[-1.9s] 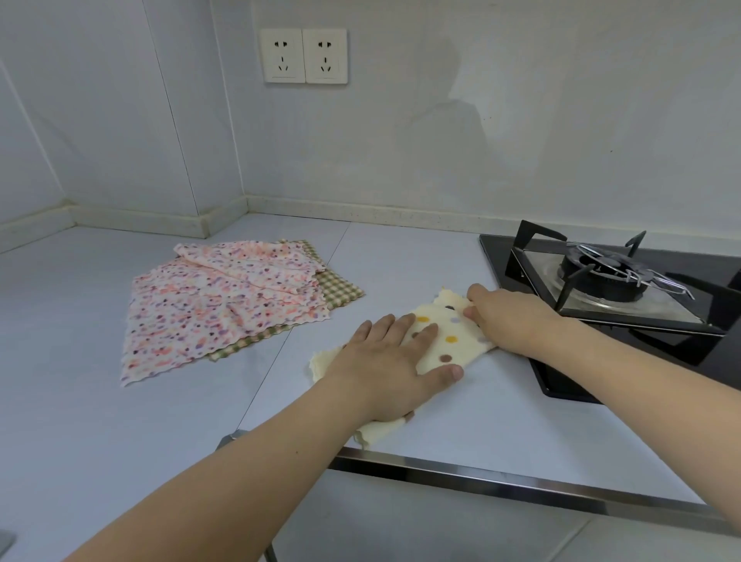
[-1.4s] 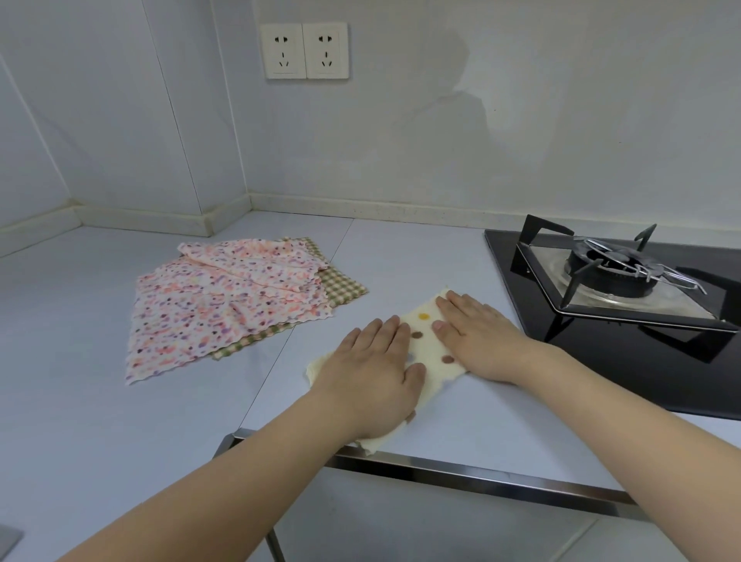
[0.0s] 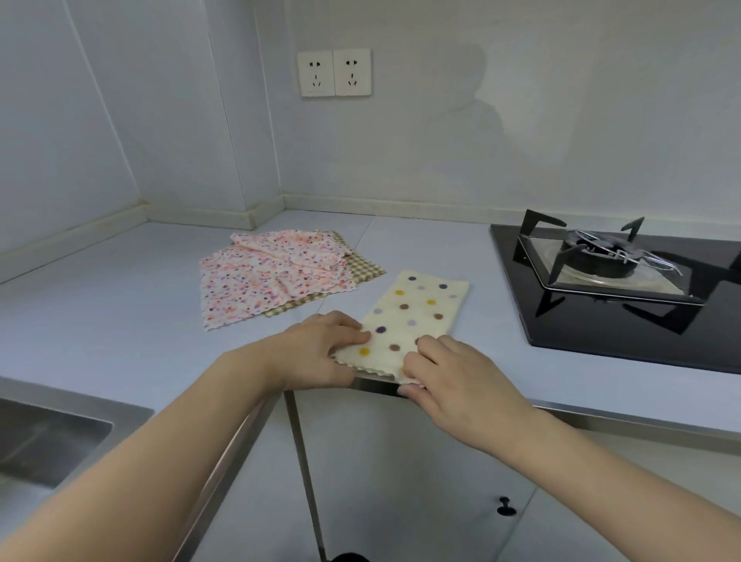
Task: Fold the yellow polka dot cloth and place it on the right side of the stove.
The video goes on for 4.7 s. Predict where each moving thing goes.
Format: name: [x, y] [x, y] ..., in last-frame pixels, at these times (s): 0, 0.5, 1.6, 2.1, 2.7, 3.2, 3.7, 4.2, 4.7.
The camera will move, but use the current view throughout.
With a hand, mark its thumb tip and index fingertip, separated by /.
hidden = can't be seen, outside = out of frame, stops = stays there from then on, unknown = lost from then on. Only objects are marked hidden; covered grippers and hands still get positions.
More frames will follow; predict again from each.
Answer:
yellow polka dot cloth: [405, 327] [405, 322] [426, 318] [431, 311] [461, 245] [592, 166] outside outside outside
left hand: [353, 374]/[373, 333] [377, 298]/[367, 316] [448, 322]/[432, 319] [433, 290]/[425, 293] [440, 196]/[438, 214] [583, 76]/[580, 90] outside outside outside
right hand: [402, 385]/[420, 381] [441, 294]/[445, 309] [453, 298]/[465, 299] [462, 288]/[468, 281] [482, 206]/[483, 196] [645, 65]/[611, 128] outside outside outside

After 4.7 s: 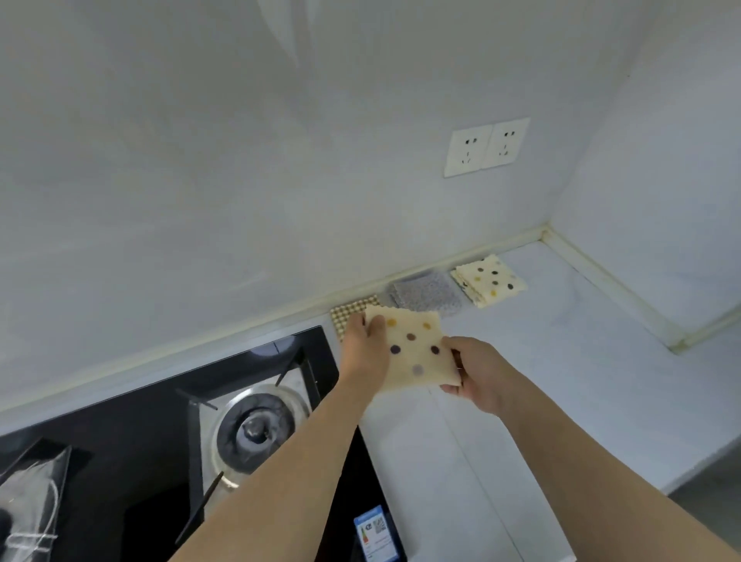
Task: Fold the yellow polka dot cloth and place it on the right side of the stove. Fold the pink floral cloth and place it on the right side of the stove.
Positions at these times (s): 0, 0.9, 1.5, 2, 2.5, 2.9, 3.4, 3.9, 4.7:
yellow polka dot cloth: [412, 348] [488, 280] [492, 271] [492, 271] [492, 271] hidden hidden hidden hidden
left hand: [377, 316]/[380, 321] [475, 262]/[464, 260] [444, 268]/[437, 254] [252, 342]/[245, 314] outside outside outside outside outside
right hand: [444, 345]/[432, 347] [529, 264]/[522, 261] [490, 272]/[485, 254] [327, 344]/[323, 311] [66, 448]/[68, 398] outside outside outside outside

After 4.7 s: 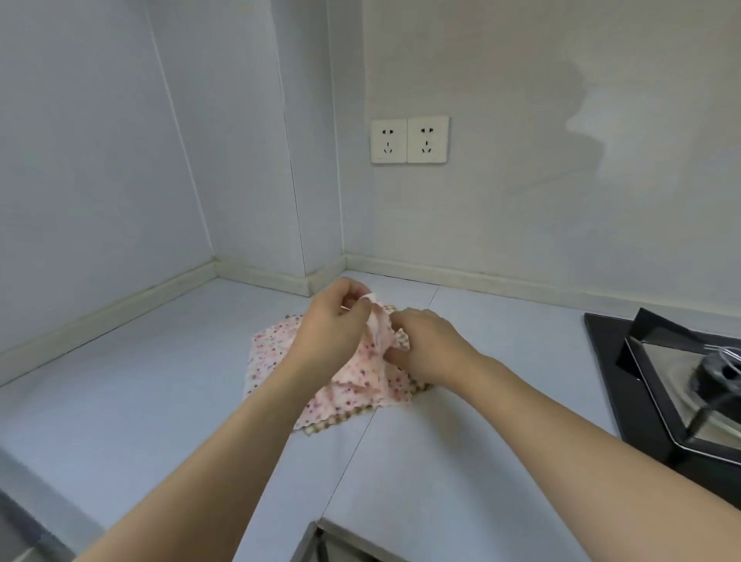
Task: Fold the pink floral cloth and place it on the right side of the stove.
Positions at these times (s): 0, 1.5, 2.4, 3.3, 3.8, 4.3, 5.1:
pink floral cloth: [365, 348] [482, 503] [468, 471] [472, 439] [489, 448] [511, 466] [472, 461]
left hand: [366, 296]/[373, 301] [392, 353]/[387, 353] [393, 499]/[399, 491] [413, 382]/[411, 375] [418, 392]/[416, 388] [419, 397]/[427, 406] [402, 417]/[396, 421]
right hand: [381, 347]/[381, 335] [635, 342]/[634, 364] [581, 541]/[560, 528] [578, 439]/[576, 438] [624, 447]/[630, 447] [617, 410]/[610, 415] [567, 427]/[572, 420]

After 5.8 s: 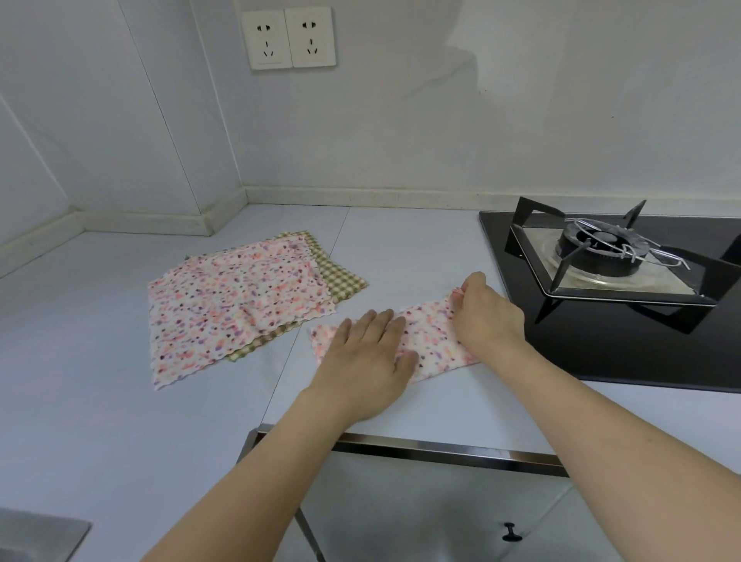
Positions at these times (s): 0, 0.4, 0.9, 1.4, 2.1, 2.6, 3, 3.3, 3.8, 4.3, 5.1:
pink floral cloth: [411, 342] [407, 336] [404, 332] [392, 347] [396, 376] [405, 337] [418, 340] [410, 330] [399, 324] [400, 326] [405, 339]
left hand: [410, 349]/[401, 315] [381, 331]/[368, 302] [374, 334]/[368, 301] [355, 365]/[348, 325] [351, 365]/[325, 380] [377, 306]/[369, 309] [400, 337]/[402, 324] [453, 348]/[402, 343] [419, 361]/[405, 342] [438, 363]/[395, 339] [441, 384]/[399, 352]
right hand: [460, 288]/[470, 292] [440, 271]/[447, 274] [436, 268]/[436, 252] [426, 374]/[403, 354] [440, 367]/[445, 388] [449, 309]/[449, 324] [447, 318]/[445, 322] [445, 321]/[442, 322] [448, 319]/[441, 320] [448, 324]/[438, 318] [454, 322]/[442, 314]

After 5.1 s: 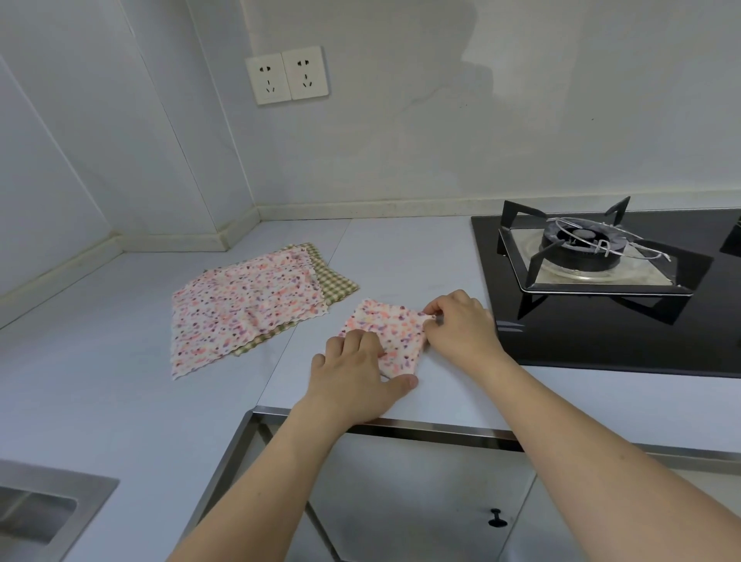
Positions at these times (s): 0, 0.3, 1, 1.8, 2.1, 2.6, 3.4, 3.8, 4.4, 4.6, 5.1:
pink floral cloth: [386, 334] [385, 333] [403, 279] [629, 156] outside outside outside outside outside outside outside
left hand: [413, 371]/[380, 345] [404, 373]/[385, 350] [372, 241]/[372, 260] [609, 64]/[608, 87] outside outside outside outside outside outside outside
right hand: [432, 318]/[424, 311] [422, 325]/[422, 322] [421, 248]/[415, 257] [720, 89]/[692, 112] outside outside outside outside outside outside outside

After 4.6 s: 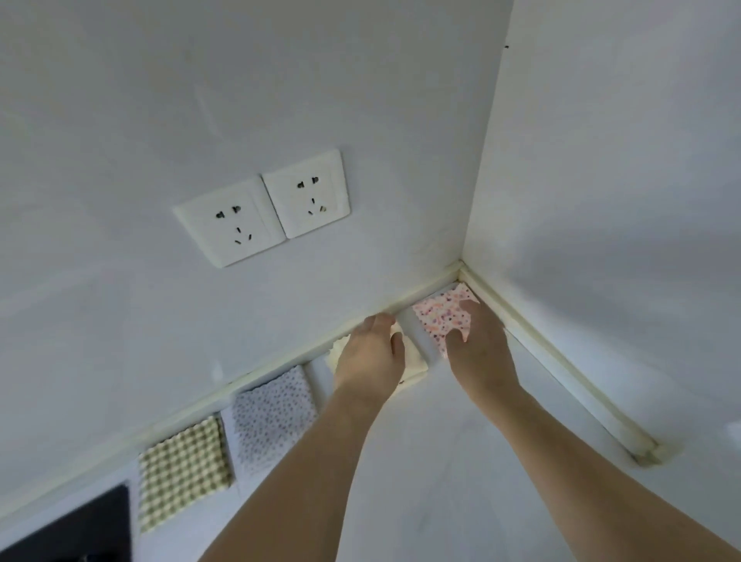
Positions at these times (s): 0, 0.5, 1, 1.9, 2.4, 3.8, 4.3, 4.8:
left hand: [394, 333]/[391, 318] [227, 428]/[230, 394] outside unknown
right hand: [457, 329]/[462, 297] [325, 418]/[332, 372] outside unknown

